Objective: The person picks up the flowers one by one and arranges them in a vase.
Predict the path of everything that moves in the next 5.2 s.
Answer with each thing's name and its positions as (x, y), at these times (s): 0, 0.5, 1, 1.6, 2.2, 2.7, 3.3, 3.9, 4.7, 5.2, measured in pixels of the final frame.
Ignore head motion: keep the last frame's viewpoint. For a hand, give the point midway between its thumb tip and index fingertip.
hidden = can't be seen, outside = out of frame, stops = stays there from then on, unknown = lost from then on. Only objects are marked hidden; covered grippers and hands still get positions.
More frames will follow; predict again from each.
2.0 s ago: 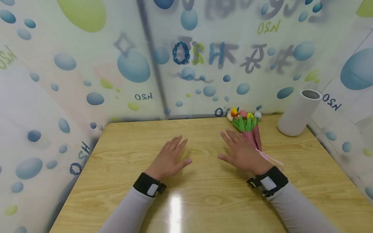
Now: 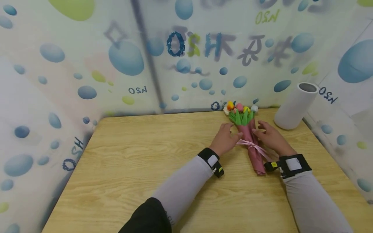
tulip bouquet in mauve wrapping paper: (246, 133) (246, 133) (245, 132) (242, 133) (233, 135) (226, 137) (217, 140) (208, 143) (199, 146) (199, 146)
pink ribbon: (250, 144) (250, 144) (249, 144) (245, 145) (233, 148) (226, 150) (216, 153) (208, 158) (199, 162) (199, 161)
left hand: (235, 129) (239, 132) (238, 133) (235, 134) (226, 136) (219, 138) (211, 141) (201, 144) (192, 150) (192, 150)
right hand: (253, 124) (250, 128) (247, 129) (243, 131) (234, 134) (228, 136) (220, 139) (211, 142) (202, 145) (201, 144)

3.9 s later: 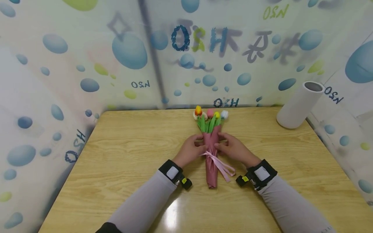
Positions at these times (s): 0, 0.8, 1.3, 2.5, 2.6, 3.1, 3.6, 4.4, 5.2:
tulip bouquet in mauve wrapping paper: (211, 140) (202, 143) stops
pink ribbon: (210, 155) (202, 159) stops
left hand: (203, 141) (194, 147) (194, 146) (187, 145) (186, 146) (188, 152) (191, 155) stops
right hand: (213, 139) (204, 142) (203, 141) (209, 142) (210, 143) (207, 158) (207, 169) stops

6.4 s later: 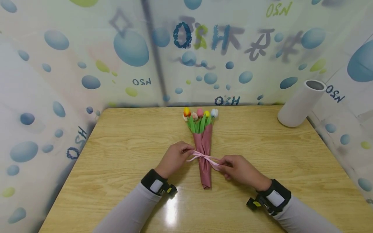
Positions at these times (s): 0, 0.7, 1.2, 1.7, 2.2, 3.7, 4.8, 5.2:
right hand: (215, 169) (222, 171) (225, 173) (225, 173) (214, 165) (213, 166) (222, 169) (218, 168)

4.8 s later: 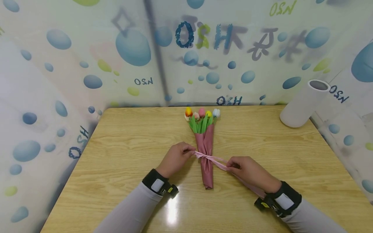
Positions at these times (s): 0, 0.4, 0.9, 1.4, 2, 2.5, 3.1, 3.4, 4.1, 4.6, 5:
left hand: (192, 152) (192, 152) (192, 152) (192, 151) (189, 151) (185, 153) (178, 153) (175, 154) (168, 155) (184, 151) (197, 153)
right hand: (223, 169) (220, 169) (208, 165) stops

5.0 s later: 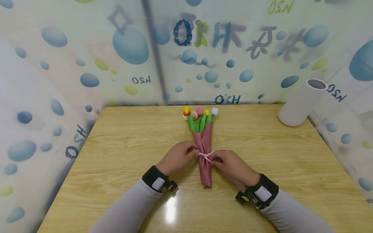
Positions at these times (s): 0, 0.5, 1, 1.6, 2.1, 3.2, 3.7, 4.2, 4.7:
left hand: (196, 152) (192, 153) (185, 153) (179, 155) (174, 156) (155, 158) (152, 160) (160, 149) (193, 149)
right hand: (207, 163) (207, 164) (208, 164) (208, 164) (214, 163) (235, 160) (236, 160) (237, 151) (211, 151)

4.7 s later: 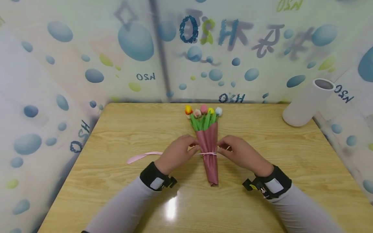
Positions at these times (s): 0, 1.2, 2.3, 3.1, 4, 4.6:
left hand: (196, 148) (203, 156) (204, 155) (200, 155) (205, 155) (189, 154)
right hand: (215, 149) (208, 155) (210, 155) (215, 153) (213, 155) (227, 153)

